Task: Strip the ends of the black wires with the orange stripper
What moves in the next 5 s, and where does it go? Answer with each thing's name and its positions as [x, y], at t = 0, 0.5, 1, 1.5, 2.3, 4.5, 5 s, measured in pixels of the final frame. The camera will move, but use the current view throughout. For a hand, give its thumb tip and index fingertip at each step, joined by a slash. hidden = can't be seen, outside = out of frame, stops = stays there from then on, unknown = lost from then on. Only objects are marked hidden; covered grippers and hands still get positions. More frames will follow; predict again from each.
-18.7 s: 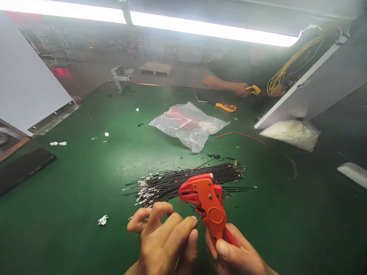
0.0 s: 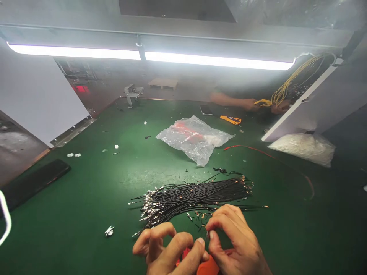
orange wire stripper: [205, 267] [205, 267] [205, 267] [205, 267] [205, 267] [210, 223] [207, 219]
thin black wire: [206, 241] [206, 239] hidden hidden [156, 230] hidden [193, 243]
right hand: [217, 230]/[211, 235] [218, 227]/[212, 234] [220, 210]/[214, 211] [203, 244]/[196, 247] [217, 222]/[212, 218] outside/[199, 254] [212, 267]/[204, 265]

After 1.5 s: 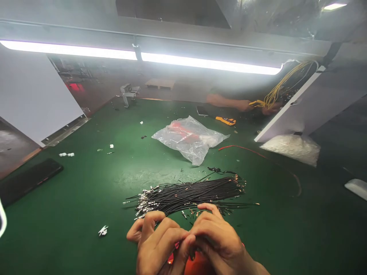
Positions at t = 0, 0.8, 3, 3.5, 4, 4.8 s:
orange wire stripper: [196, 263] [196, 263] [203, 219] [201, 216] stops
thin black wire: hidden [151, 227] hidden [186, 238] [188, 239] [190, 238]
left hand: [185, 229]/[187, 242] [170, 214]/[168, 225] unknown
right hand: [195, 239]/[189, 243] [210, 218]/[205, 215] [214, 272]/[192, 249] [204, 262]/[197, 260] [205, 258]/[205, 274] [207, 249]/[209, 272]

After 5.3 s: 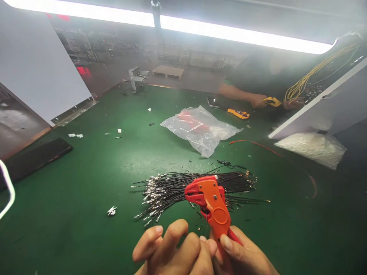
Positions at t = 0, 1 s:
orange wire stripper: [215, 208] [237, 201]
thin black wire: [206, 231] [161, 214]
left hand: [211, 234]/[209, 244] [182, 205]/[180, 219]
right hand: [222, 234]/[216, 264] [243, 239]/[213, 219]

